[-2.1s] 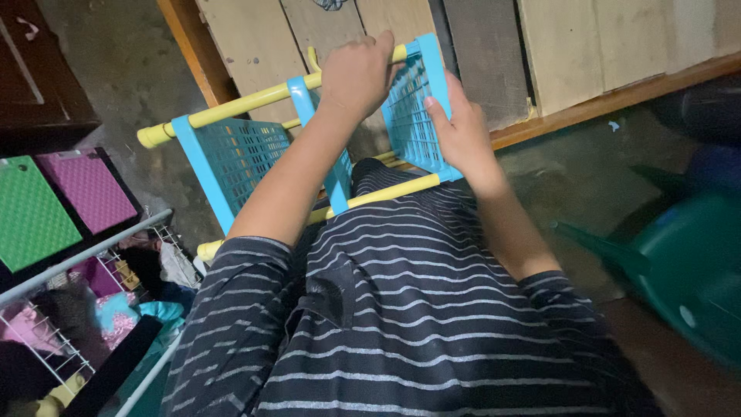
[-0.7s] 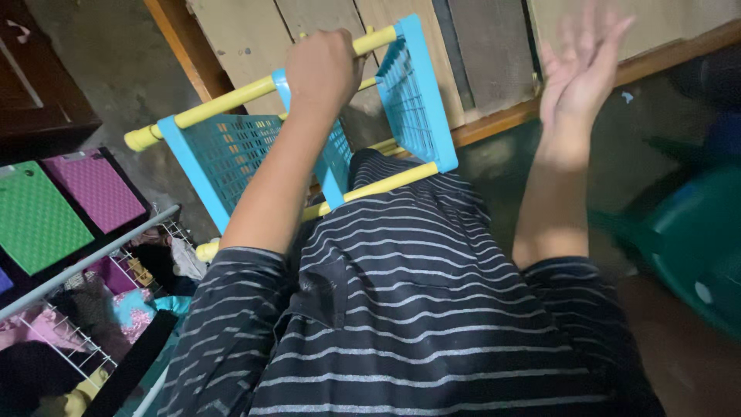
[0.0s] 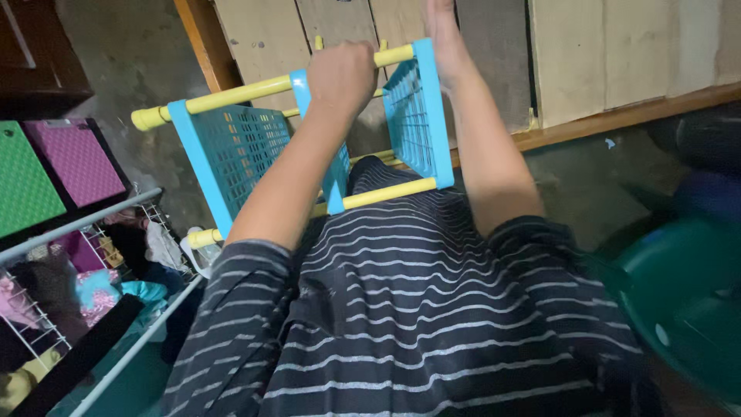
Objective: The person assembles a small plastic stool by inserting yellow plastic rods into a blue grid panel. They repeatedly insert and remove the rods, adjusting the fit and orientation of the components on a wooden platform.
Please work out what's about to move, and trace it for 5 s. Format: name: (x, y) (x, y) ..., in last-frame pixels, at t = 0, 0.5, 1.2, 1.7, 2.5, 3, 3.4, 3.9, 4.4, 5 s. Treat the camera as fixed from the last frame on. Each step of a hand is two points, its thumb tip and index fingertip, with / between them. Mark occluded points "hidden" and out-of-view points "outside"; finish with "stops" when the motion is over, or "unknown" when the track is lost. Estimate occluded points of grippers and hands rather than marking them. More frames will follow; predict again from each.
blue three-tier plastic rack with yellow legs: (315, 137) (322, 136) (323, 142) (322, 139) (317, 140) (317, 119) (311, 115) (301, 97) (297, 86) (298, 90)
left hand: (369, 58)/(366, 64) (374, 68)/(370, 70) (377, 67)/(375, 71) (377, 68)/(376, 72) (375, 66)/(369, 71) (418, 160)/(408, 123) (423, 174)/(401, 161) (406, 145)/(395, 143) (402, 136)/(392, 130) (401, 139)/(397, 138)
right hand: outside outside (492, 6)/(486, 36) (497, 19)/(487, 51) outside/(483, 38) (558, 117)/(544, 138) (490, 99)/(485, 132) (490, 98)/(481, 128) (489, 85)/(481, 116) (488, 76)/(478, 110)

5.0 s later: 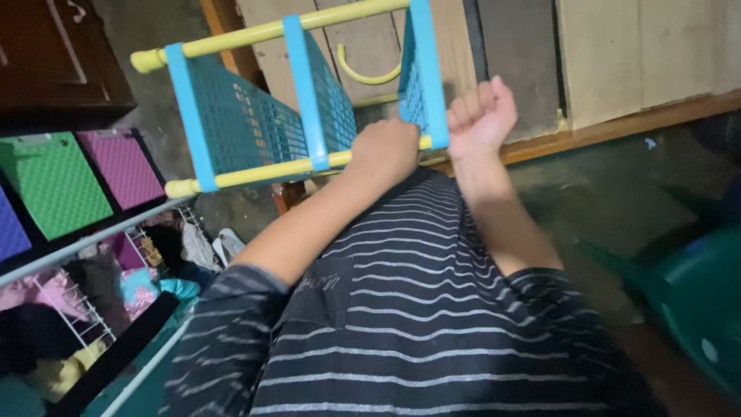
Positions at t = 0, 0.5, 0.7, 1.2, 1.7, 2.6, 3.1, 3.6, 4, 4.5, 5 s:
blue three-tier plastic rack with yellow legs: (310, 98) (323, 145) (328, 145) (330, 145) (318, 148) outside outside (295, 24) (246, 32) (290, 73) (301, 103)
left hand: (410, 144)/(407, 143) (207, 147)/(143, 131) (238, 172)/(205, 152) (238, 176)/(219, 169) (222, 187)/(200, 175) (168, 208)/(118, 182) (138, 42)/outside (233, 69)/(262, 105) (184, 108)/(216, 140) (254, 138)/(275, 172) (291, 134)/(305, 165)
right hand: (500, 78)/(491, 112) (507, 86)/(499, 120) (562, 78)/(551, 113) (526, 93)/(528, 119) (492, 100)/(492, 127) outside (502, 64)/(523, 4) outside (737, 2)/(700, 36) outside/(624, 37) (526, 65)/(520, 44)

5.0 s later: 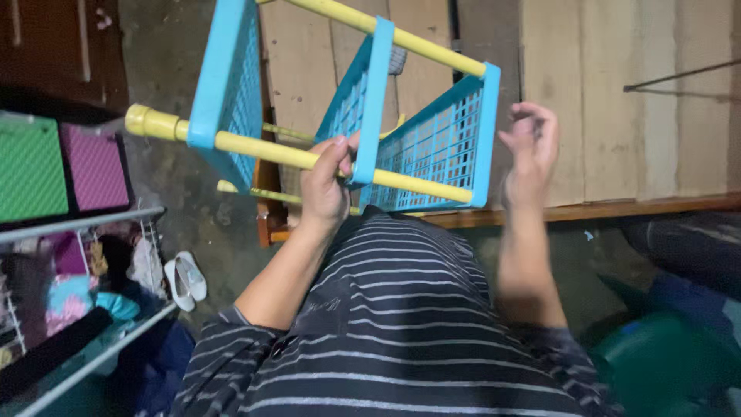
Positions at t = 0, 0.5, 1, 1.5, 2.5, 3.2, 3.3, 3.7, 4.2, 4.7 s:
blue three-tier plastic rack with yellow legs: (353, 116) (371, 123) (363, 142) (363, 138) (370, 135) (370, 130) (372, 131) (373, 124) (371, 112) (334, 77)
left hand: (338, 139)/(342, 168) (348, 146)/(365, 137) (275, 144)/(269, 137) (283, 135)/(264, 123) (298, 134)/(275, 119) (301, 131)/(275, 113) (303, 132)/(260, 111) (184, 169)/(185, 125) (278, 136)/(265, 126) (221, 91)/(228, 100)
right hand: (528, 125)/(523, 111) (471, 174)/(474, 146) (469, 174)/(472, 144) (467, 177)/(469, 149) (468, 175)/(471, 148) (469, 173)/(472, 145) (468, 168)/(472, 145) (460, 160)/(470, 143) (456, 157)/(465, 130) (567, 103)/(554, 85)

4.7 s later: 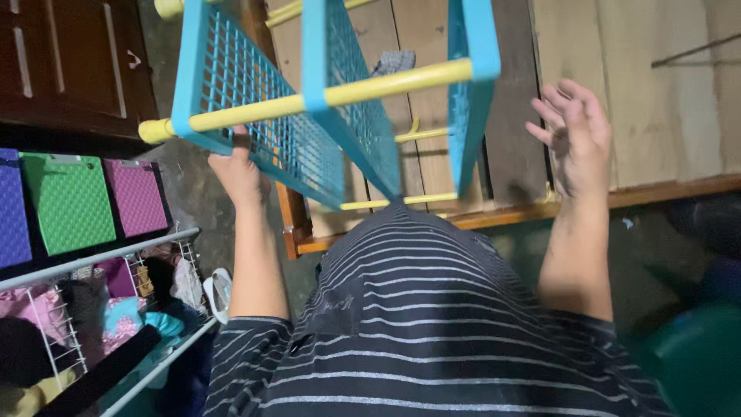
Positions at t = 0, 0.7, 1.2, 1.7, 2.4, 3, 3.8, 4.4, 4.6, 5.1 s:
blue three-tier plastic rack with yellow legs: (342, 98) (411, 68) (441, 59) (454, 41) (506, 71) (480, 117) (393, 150) (409, 173) stops
left hand: (238, 124)/(244, 130) (255, 118)/(263, 102) (281, 122)/(298, 107) (290, 116)/(304, 99) (321, 174)/(333, 176) (282, 120)/(301, 120) (275, 161)/(269, 159) (291, 184)/(292, 187) (282, 188)/(293, 192) (282, 197)/(301, 198)
right hand: (576, 102)/(563, 84) outside (449, 165)/(453, 95) (423, 204)/(431, 177) (554, 139)/(553, 119) (529, 160)/(524, 152) (441, 178)/(429, 178) (518, 208)/(525, 220) (570, 184)/(568, 189) (525, 143)/(528, 149)

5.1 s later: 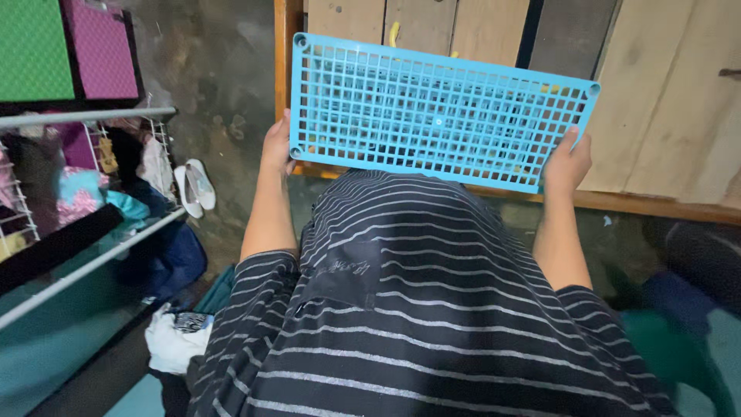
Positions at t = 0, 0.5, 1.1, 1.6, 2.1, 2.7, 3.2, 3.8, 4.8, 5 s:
blue three-tier plastic rack with yellow legs: (439, 122) (439, 119) (438, 120) (438, 120) (433, 130) (432, 132) (434, 131) (431, 126) (427, 137) (428, 137)
left hand: (284, 110)/(306, 116) (287, 107)/(309, 114) (338, 101)/(316, 58) (364, 113)/(353, 69) (360, 125)/(342, 76) (386, 130)/(372, 82) (387, 129)/(376, 82) (386, 127)/(375, 78) (298, 114)/(294, 119) (299, 113)/(294, 123)
right hand: (574, 128)/(572, 134) (576, 127)/(569, 138) (505, 136)/(552, 113) (491, 135)/(527, 110) (481, 139)/(524, 111) (475, 136)/(510, 100) (482, 133)/(518, 94) (487, 133)/(511, 91) (574, 125)/(556, 131) (575, 125)/(555, 134)

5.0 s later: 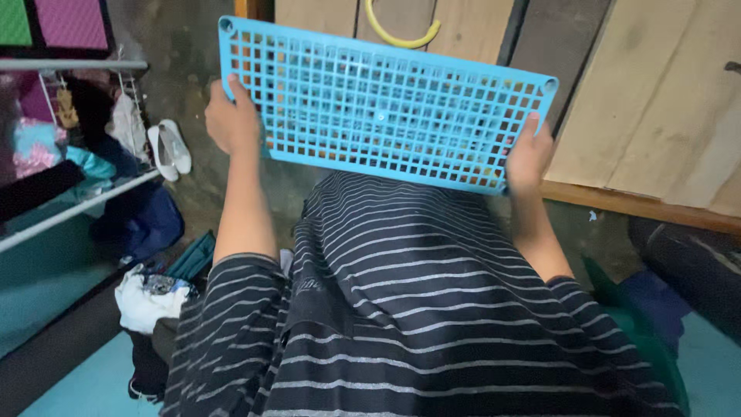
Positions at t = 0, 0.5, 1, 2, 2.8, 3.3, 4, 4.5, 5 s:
blue three-tier plastic rack with yellow legs: (381, 115) (385, 113) (376, 121) (363, 97) stops
left hand: (232, 77)/(231, 87) (231, 74)/(233, 79) (209, 217)/(205, 210) (77, 142)/(83, 142) outside outside outside outside outside
right hand: (534, 114)/(516, 123) (537, 127)/(560, 117) (355, 108)/(377, 81) (320, 115)/(356, 88) (288, 54)/(322, 82) (280, 61)/(316, 85) (299, 35)/(314, 91) (300, 34)/(313, 91) (301, 19)/(313, 85)

